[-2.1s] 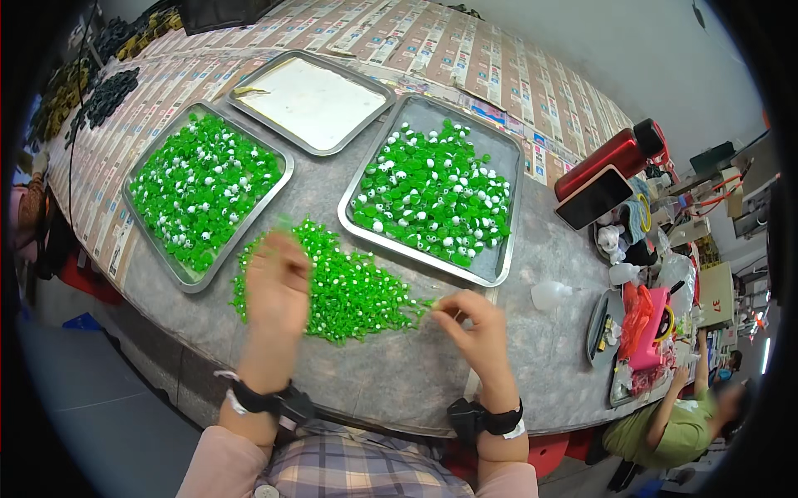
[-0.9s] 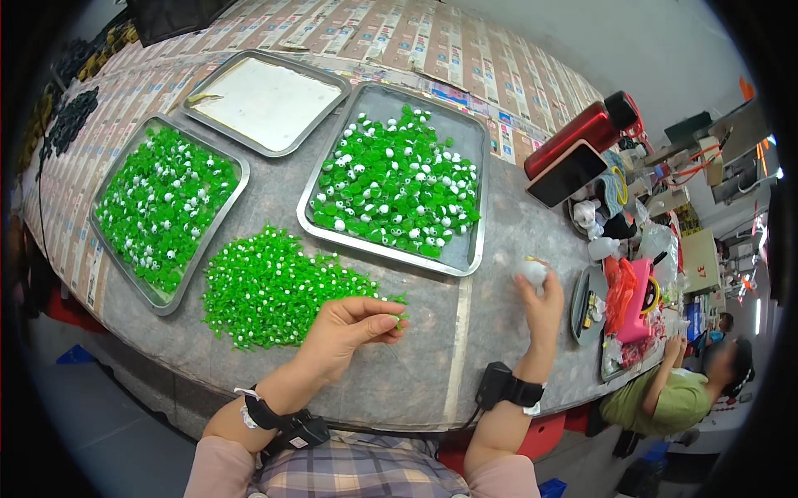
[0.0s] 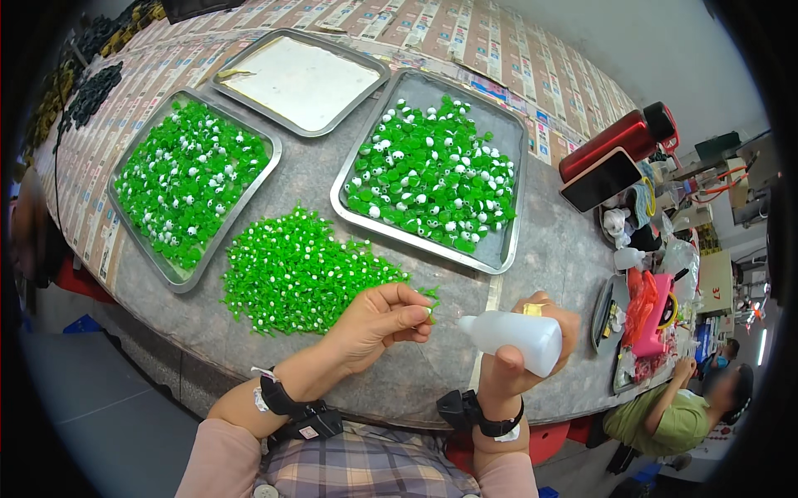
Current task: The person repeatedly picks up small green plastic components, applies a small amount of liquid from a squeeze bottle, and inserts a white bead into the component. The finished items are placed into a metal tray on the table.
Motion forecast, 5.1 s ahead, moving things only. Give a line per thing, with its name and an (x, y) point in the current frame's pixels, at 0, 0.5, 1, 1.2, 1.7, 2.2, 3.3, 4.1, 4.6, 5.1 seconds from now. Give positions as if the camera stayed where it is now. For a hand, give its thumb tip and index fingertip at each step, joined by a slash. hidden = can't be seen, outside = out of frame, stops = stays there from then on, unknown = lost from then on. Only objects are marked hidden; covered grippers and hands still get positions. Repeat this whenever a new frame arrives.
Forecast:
translucent squeeze bottle: (517, 339) (517, 336) (524, 332) (535, 339) (523, 338) (578, 272) (556, 280) stops
small green stem with white tip: (430, 312) (429, 311) (429, 312) (427, 309) (427, 309) (425, 311) (428, 334) (451, 330) hidden hidden
left hand: (421, 309)/(422, 306) (420, 309)/(421, 306) (419, 310)/(419, 309) (418, 308)/(419, 305) (418, 310)/(418, 301) (417, 310)/(417, 307) (419, 337)/(416, 330) (416, 324)/(416, 307) (386, 285)/(394, 303) (376, 283)/(368, 326)
right hand: (478, 365)/(531, 316) (490, 357)/(535, 314) (516, 355)/(543, 317) (539, 360)/(546, 322) (518, 357)/(543, 313) (575, 275)/(585, 266) (444, 350)/(460, 334) (459, 345)/(467, 323) (637, 287)/(639, 288) (603, 263)/(612, 262)

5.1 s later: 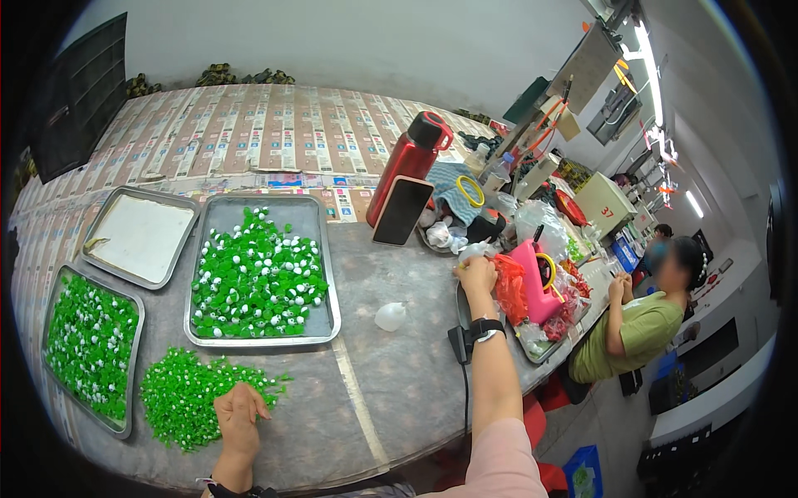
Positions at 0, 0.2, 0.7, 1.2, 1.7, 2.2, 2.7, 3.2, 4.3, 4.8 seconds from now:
translucent squeeze bottle: (390, 316) (390, 316) (390, 316) (390, 316) (390, 316) (390, 316) (390, 316) (399, 309) (340, 390) (344, 384)
small green stem with white tip: hidden hidden hidden (286, 377) (297, 369) (291, 393) stops
left hand: (237, 385)/(252, 418) (236, 383)/(252, 418) (245, 382)/(265, 393) (264, 400)/(262, 396) (292, 432)/(274, 421) (287, 401)/(289, 389) (276, 396)/(277, 391) (281, 395)/(288, 388) (280, 395)/(286, 392) (278, 393)/(284, 396)
right hand: (456, 270)/(466, 265) (479, 257)/(484, 258) (468, 291)/(468, 301) (299, 372)/(297, 363) (305, 376)/(305, 363) (300, 393)/(296, 384) (441, 308)/(455, 295) (388, 315)/(396, 296) (326, 412)/(353, 369) (330, 403)/(357, 365)

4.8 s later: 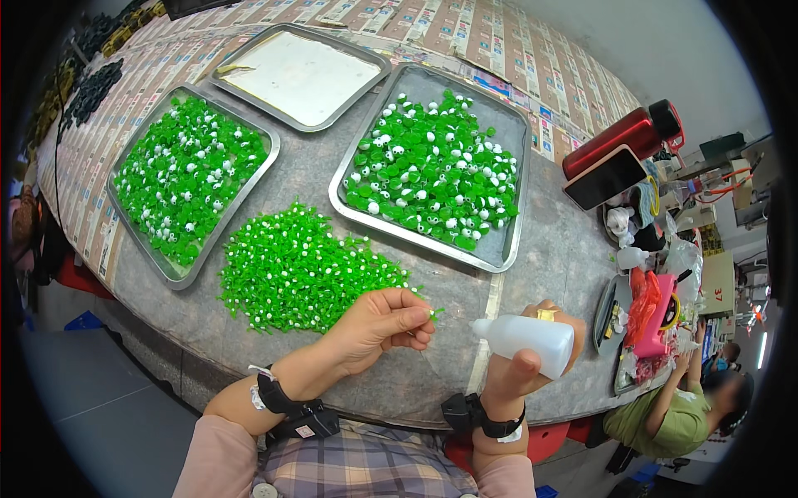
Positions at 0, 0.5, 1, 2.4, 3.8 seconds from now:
translucent squeeze bottle: (530, 342) (532, 344) (549, 336) (560, 266) (560, 266)
green cap with white bead: hidden hidden hidden (470, 277) (436, 310)
right hand: (521, 364)/(544, 323) (520, 369)/(547, 322) (544, 342)/(563, 311) (472, 290)/(478, 273) (440, 315)/(447, 304)

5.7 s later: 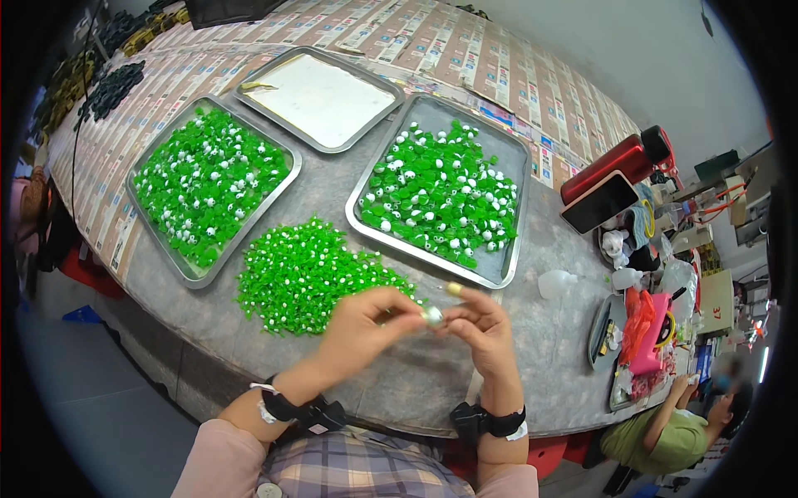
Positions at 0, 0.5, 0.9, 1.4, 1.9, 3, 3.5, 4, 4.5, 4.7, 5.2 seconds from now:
translucent squeeze bottle: (556, 284) (556, 284) (556, 284) (556, 284) (584, 288) (501, 340) (516, 339) (507, 341) (569, 279) (554, 295) (553, 294)
small green stem with white tip: hidden hidden (442, 322) (417, 314) (422, 319) (425, 316) (426, 315) (425, 319) (417, 307) stops
left hand: (412, 314)/(410, 312) (278, 229)/(296, 217) (410, 319)/(427, 314) (406, 303)/(416, 305) (414, 317)/(422, 309) (414, 315)/(416, 315) (415, 315)/(417, 315) (413, 319)/(416, 309) (407, 308)/(410, 300) stops
right hand: (453, 319)/(448, 309) (432, 322)/(435, 317) (445, 330)/(451, 320) (577, 306)/(591, 299) (575, 290)/(583, 275) (477, 360)/(522, 323) (497, 357)/(533, 321) (502, 359)/(521, 327) (563, 288)/(574, 275) (564, 294)/(578, 284) (481, 267)/(486, 253)

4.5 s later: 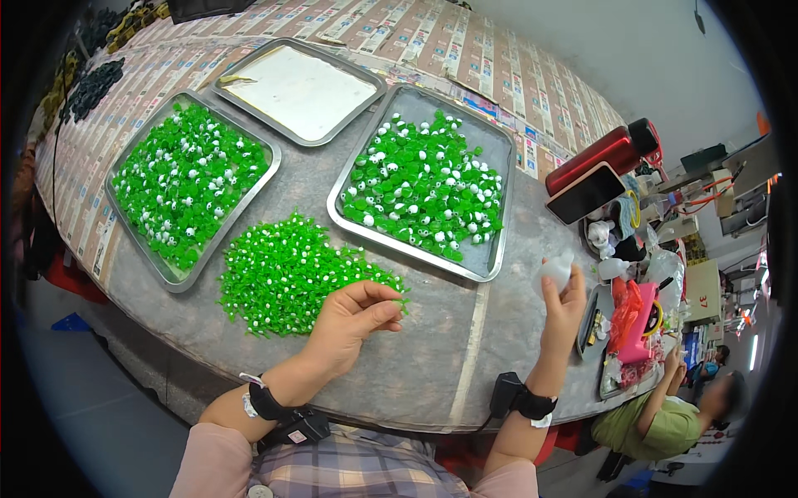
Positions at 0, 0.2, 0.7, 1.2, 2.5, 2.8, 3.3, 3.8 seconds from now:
translucent squeeze bottle: (556, 271) (540, 286) stops
small green stem with white tip: (403, 304) (405, 305) (403, 301) (409, 316) (408, 315) (413, 324) hidden hidden
small bunch of green stems: hidden hidden hidden hidden hidden hidden (392, 288) (401, 311)
left hand: (393, 305)/(395, 297) (392, 305)/(395, 298) (392, 301)/(394, 295) (400, 316)/(407, 310) (402, 318)/(405, 313) (406, 328)/(404, 319) (279, 249)/(288, 248) (364, 342)/(369, 336)
right hand: (550, 280)/(561, 267) (550, 285)/(565, 275) (466, 260)/(471, 246) (428, 319)/(424, 306) (424, 325)/(428, 308) (428, 329)/(423, 307) (430, 311)/(431, 293) (405, 328)/(401, 307)

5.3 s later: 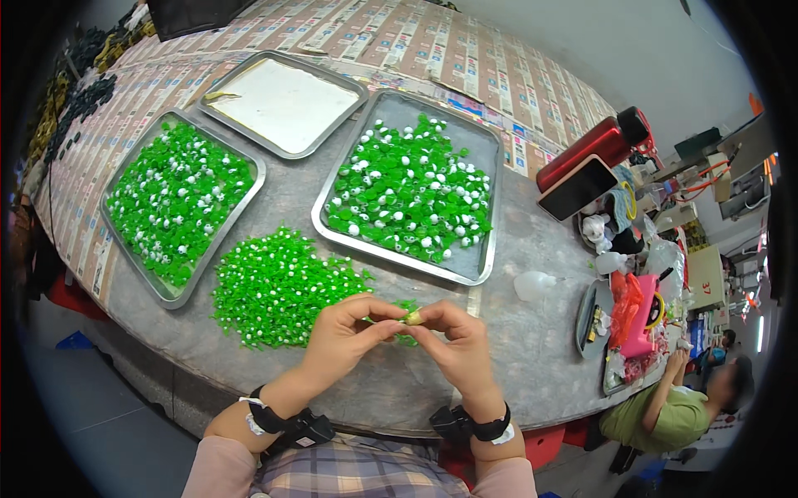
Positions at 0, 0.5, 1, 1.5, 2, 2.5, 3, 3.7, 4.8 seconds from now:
translucent squeeze bottle: (532, 285) (532, 285) (549, 301) (487, 340) (479, 338) (495, 339) (477, 336) (530, 286) (529, 287)
small green stem with white tip: (405, 320) (395, 322) (390, 318) (391, 319) (391, 318) (391, 317) (390, 317) (388, 314) (396, 325)
left hand: (396, 326)/(403, 315) (386, 320)/(398, 313) (381, 320)/(387, 311) (382, 318)/(385, 315) (383, 318)/(386, 317) (385, 318)/(385, 313) (383, 318)/(386, 308) (380, 314)/(382, 305) (386, 327)/(391, 318)
right hand: (412, 329)/(413, 319) (573, 288)/(586, 280) (538, 310)/(555, 283) (474, 365)/(506, 320) (472, 358)/(497, 322) (487, 359)/(510, 319) (460, 352)/(494, 315) (543, 284)/(560, 270) (411, 332)/(412, 310)

